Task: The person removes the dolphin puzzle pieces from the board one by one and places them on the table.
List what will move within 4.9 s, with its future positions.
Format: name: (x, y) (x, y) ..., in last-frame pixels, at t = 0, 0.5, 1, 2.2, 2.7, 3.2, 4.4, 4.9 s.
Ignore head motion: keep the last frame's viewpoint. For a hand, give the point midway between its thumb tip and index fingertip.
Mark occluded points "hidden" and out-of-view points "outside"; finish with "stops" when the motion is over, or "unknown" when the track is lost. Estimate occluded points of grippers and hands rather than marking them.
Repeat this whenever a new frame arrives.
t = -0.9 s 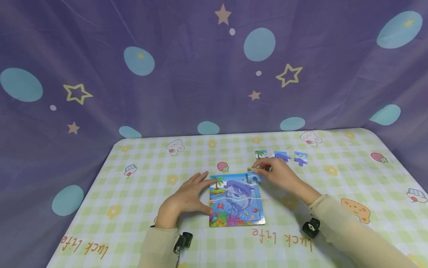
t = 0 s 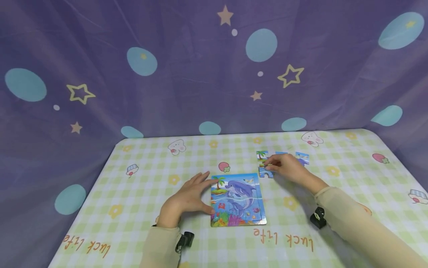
puzzle piece with dolphin belly: (237, 198) (237, 198) (237, 198) (237, 198) (235, 196) (235, 196) (235, 193) (246, 191)
right hand: (260, 167) (260, 166) (257, 166) (231, 190) (230, 194) (230, 194) (230, 187) (240, 183)

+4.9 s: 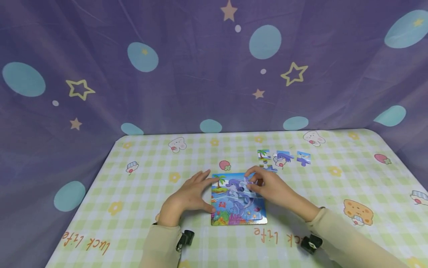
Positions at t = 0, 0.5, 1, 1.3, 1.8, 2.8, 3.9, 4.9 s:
puzzle piece with dolphin belly: (247, 191) (259, 188) (273, 185) (279, 180) (285, 175) (287, 173) (286, 174) hidden
right hand: (241, 182) (255, 178) (270, 174) (277, 170) (282, 165) (283, 163) (278, 164) (259, 179)

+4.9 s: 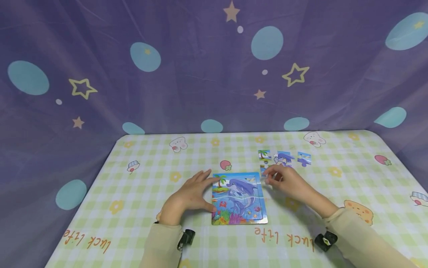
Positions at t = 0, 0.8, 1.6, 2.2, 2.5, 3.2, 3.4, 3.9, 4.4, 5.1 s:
blue puzzle piece with dolphin back: (254, 196) (254, 196) (253, 195) (250, 195) (251, 194) (252, 193) (252, 193) (251, 190) (260, 184) (273, 176)
right hand: (260, 179) (250, 191) (246, 194) (245, 195) (246, 195) (245, 192) (245, 191) (248, 186) (257, 179) (267, 172)

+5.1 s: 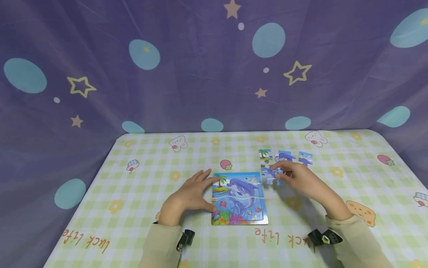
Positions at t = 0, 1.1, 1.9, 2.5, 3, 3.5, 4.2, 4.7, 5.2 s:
blue puzzle piece with dolphin back: (274, 176) (290, 170) (303, 167) (307, 168) (307, 171) stops
right hand: (268, 172) (285, 165) (298, 161) (303, 163) (304, 166) (306, 165) (297, 163) (285, 164) (273, 169)

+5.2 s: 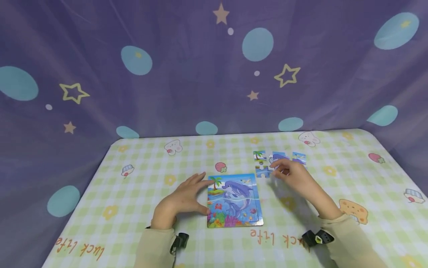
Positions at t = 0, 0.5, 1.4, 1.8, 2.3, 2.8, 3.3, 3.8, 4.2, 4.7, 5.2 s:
right hand: (266, 170) (253, 181) (240, 193) (231, 197) (221, 202) (215, 207) (215, 211) (214, 211) (215, 202) (216, 202) (219, 197)

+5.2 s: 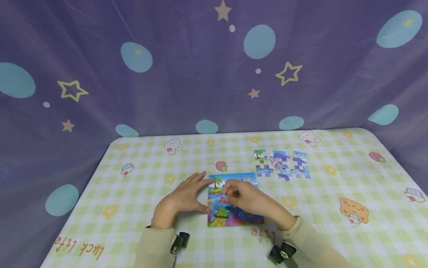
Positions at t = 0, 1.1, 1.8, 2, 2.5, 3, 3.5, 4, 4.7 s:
puzzle piece with red crab and coral: (223, 207) (252, 186) (264, 181) (265, 181) (267, 185) (267, 185) (267, 184) (266, 187) (267, 189)
right hand: (219, 197) (247, 177) (260, 170) (261, 172) (262, 176) (260, 176) (261, 175) (260, 177) (250, 177)

